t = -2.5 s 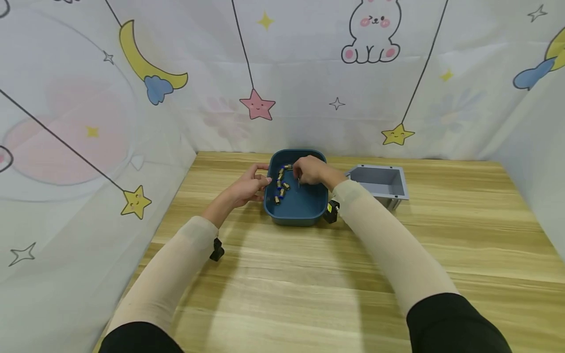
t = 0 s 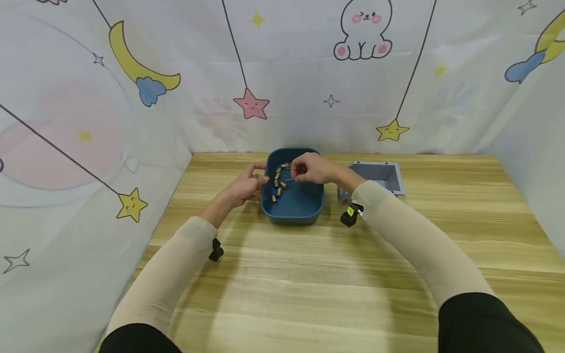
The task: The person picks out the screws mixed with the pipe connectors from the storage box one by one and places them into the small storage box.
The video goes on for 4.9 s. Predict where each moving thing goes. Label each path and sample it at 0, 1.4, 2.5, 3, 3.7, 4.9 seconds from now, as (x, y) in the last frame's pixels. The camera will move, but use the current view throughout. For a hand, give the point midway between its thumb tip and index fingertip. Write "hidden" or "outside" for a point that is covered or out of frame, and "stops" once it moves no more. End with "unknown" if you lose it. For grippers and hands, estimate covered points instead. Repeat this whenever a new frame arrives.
small metal screw: hidden (316, 175) (345, 163) (351, 166) (354, 170) (359, 172)

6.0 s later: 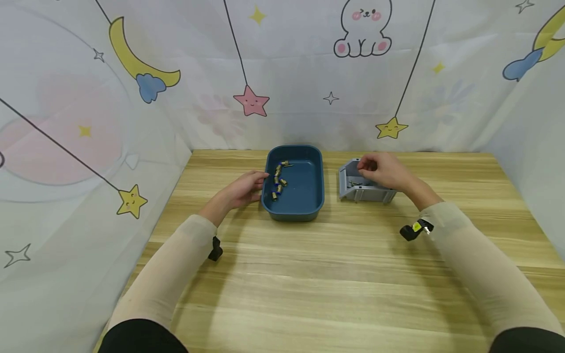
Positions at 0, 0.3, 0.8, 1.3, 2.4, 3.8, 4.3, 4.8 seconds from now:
right hand: (352, 171) (344, 169) (322, 162) (311, 158) (295, 159) (280, 157) (281, 160) (282, 164)

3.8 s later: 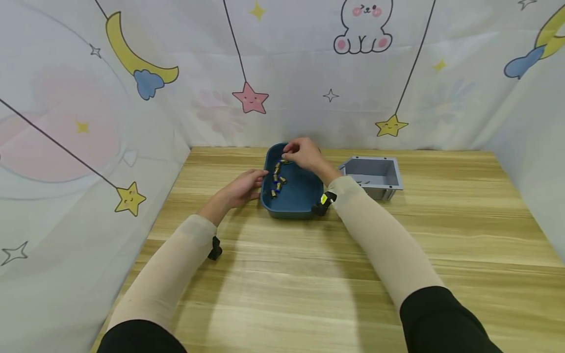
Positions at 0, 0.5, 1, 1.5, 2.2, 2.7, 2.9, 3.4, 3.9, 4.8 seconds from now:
right hand: (279, 155) (280, 158) (281, 162) (282, 164) (284, 169) stops

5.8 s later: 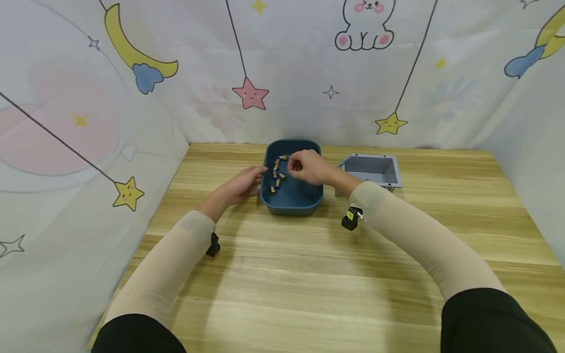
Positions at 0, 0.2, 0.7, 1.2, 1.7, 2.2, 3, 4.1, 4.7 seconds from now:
small metal screw: (287, 173) (288, 173) (290, 174) (295, 174) (299, 174) (303, 172) (313, 172) (341, 163) (348, 159)
right hand: (285, 173) (287, 174) (290, 175) (294, 175) (298, 175) (302, 174) (311, 172) (337, 163) (345, 160)

